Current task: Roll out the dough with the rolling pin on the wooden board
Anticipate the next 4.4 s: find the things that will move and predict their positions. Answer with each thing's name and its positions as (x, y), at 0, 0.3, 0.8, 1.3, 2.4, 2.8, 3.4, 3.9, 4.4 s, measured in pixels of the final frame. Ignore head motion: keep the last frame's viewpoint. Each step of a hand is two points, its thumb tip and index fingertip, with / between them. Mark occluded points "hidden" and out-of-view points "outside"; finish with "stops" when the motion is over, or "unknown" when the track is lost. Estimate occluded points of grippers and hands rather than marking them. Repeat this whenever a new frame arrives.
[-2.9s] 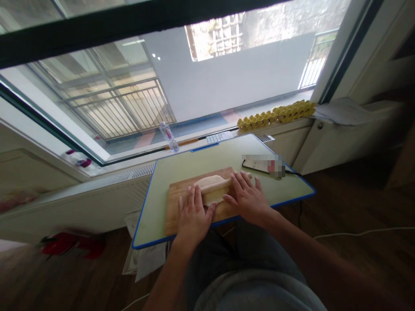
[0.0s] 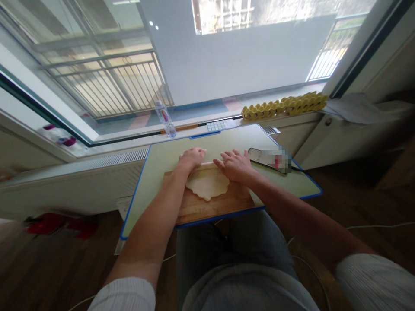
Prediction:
wooden rolling pin: (210, 165) (211, 163) (212, 164) (214, 168) (213, 166) (217, 171) stops
left hand: (204, 149)/(202, 153) (204, 151)/(203, 154) (205, 153)/(205, 154) (207, 163)/(208, 161) unknown
right hand: (214, 160)/(221, 159) (217, 152)/(220, 156) (222, 155)/(223, 159) (223, 164)/(227, 162) (222, 157)/(223, 159) (225, 171)/(228, 162) (218, 159)/(221, 158) (221, 167)/(224, 167) (219, 169)/(221, 163)

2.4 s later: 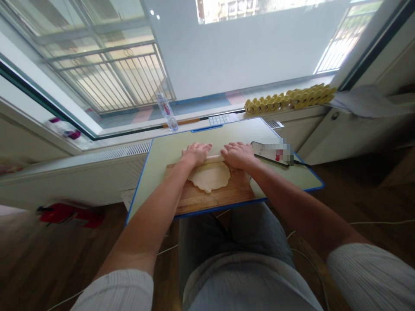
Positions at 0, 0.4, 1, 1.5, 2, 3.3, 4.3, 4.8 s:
wooden rolling pin: (215, 159) (218, 164) (217, 161) (218, 162) (216, 163) (217, 162) (218, 162) (221, 168)
right hand: (224, 150)/(225, 152) (226, 163)/(230, 155) (220, 152)/(222, 152) (223, 160)/(226, 160) (221, 162)/(223, 157) (221, 157)/(220, 154) (222, 158)/(221, 154) (226, 167)/(223, 161)

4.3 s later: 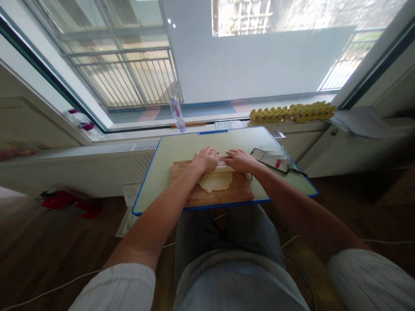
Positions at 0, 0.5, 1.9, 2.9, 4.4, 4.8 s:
wooden rolling pin: (221, 164) (224, 169) (222, 168) (222, 167) (224, 171) (226, 177)
right hand: (226, 160)/(225, 157) (229, 169)/(226, 163) (226, 161)/(227, 156) (227, 161)/(228, 156) (227, 167)/(230, 158) (229, 175)/(231, 165)

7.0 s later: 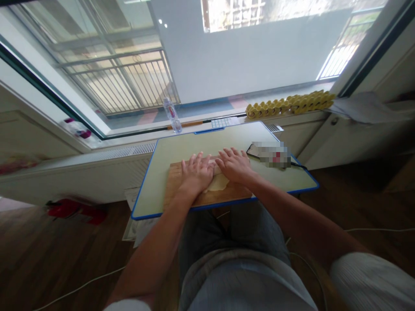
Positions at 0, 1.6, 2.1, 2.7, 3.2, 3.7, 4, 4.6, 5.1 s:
wooden rolling pin: (217, 168) (213, 163) (211, 158) (213, 163) (217, 166) (209, 164) (206, 161) stops
left hand: (213, 164)/(209, 156) (211, 160)/(209, 158) (210, 156)/(208, 154) (209, 160)/(211, 156) (211, 163)/(210, 157) (206, 149)/(210, 149) (205, 150)/(207, 148) (202, 150)/(206, 150) (203, 154)/(206, 151)
right hand: (217, 160)/(219, 153) (213, 159)/(217, 159) (211, 153)/(214, 153) (214, 159)/(217, 161) (218, 171)/(221, 159) (211, 153)/(210, 148) (209, 154)/(210, 149) (211, 162)/(212, 161) (211, 162)/(212, 160)

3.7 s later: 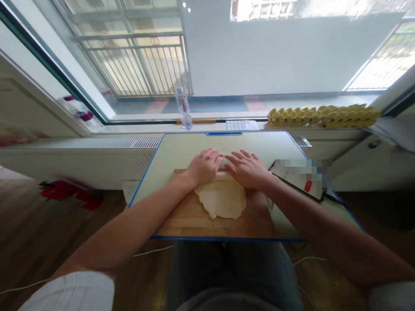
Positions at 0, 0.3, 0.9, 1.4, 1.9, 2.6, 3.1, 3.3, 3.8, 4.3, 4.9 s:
wooden rolling pin: (221, 176) (219, 174) (219, 174) (221, 172) (222, 171) (221, 165) (219, 174) (217, 179) (217, 174) (219, 176) (218, 172)
left hand: (221, 159)/(224, 158) (220, 159)/(222, 157) (217, 159)/(220, 159) (217, 165)/(221, 161) (219, 169)/(218, 170) (214, 161)/(213, 162) (216, 168)/(211, 172) (213, 178)/(210, 177) (213, 173)/(211, 170) (215, 180)/(209, 176) (215, 169)/(210, 173)
right hand: (226, 165)/(225, 156) (224, 166)/(225, 158) (226, 177)/(226, 176) (226, 177)/(226, 175) (225, 172)/(227, 174) (230, 169)/(232, 167) (228, 180)/(228, 174) (229, 183)/(227, 177) (228, 171)/(231, 173) (230, 180)/(232, 177) (228, 171)/(229, 171)

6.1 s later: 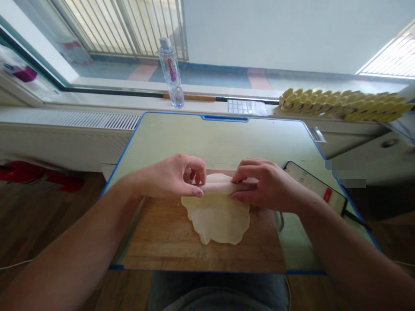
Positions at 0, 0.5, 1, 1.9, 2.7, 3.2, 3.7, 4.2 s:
wooden rolling pin: (217, 188) (215, 183) (215, 177) (216, 159) (233, 159) stops
left hand: (205, 195)/(201, 188) (206, 186)/(203, 182) (204, 174)/(201, 173) (194, 143)/(192, 148) (210, 183)/(217, 176) (212, 187)/(217, 179) (214, 180)/(212, 180) (216, 190)/(214, 184)
right hand: (235, 193)/(235, 187) (231, 188)/(230, 182) (230, 179)/(227, 174) (233, 171)/(239, 170) (236, 168)/(242, 170) stops

